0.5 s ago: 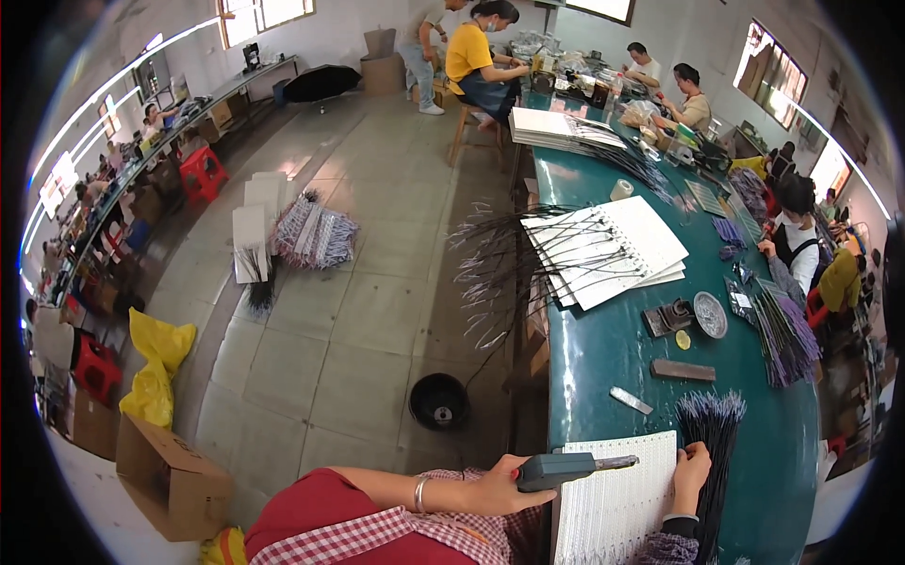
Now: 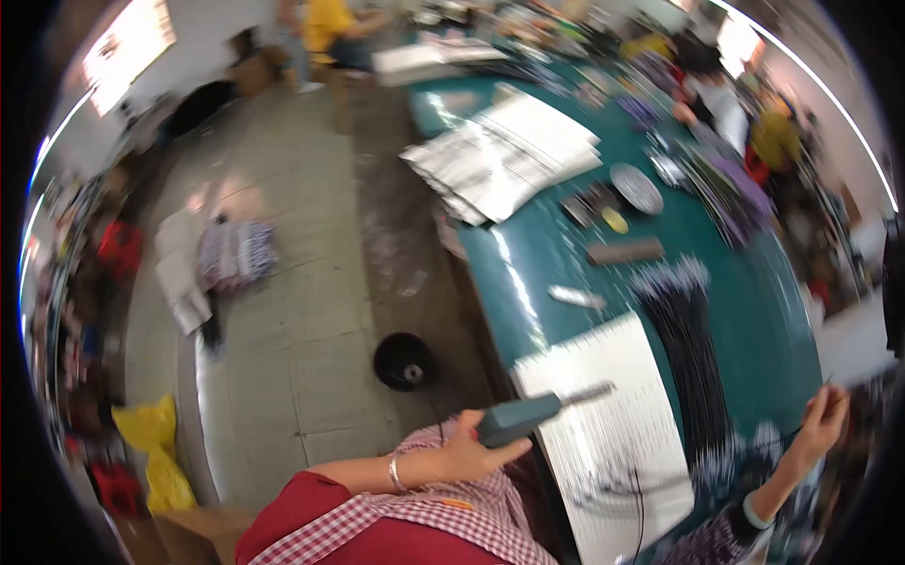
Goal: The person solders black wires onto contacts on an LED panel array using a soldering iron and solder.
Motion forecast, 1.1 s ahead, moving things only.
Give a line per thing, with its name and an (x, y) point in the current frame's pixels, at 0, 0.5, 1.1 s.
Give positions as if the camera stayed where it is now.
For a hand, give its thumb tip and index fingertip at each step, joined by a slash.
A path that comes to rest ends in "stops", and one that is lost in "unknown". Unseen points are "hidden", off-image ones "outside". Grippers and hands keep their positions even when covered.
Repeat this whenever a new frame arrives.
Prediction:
teal soldering gun: (530, 414) (544, 428) (550, 435)
black wire: (786, 434) (683, 468) (676, 465)
left hand: (524, 446)/(523, 428) (536, 458)/(540, 439) (543, 461)/(545, 445)
right hand: (818, 388)/(820, 382) (640, 452)/(644, 454) (629, 449)/(634, 454)

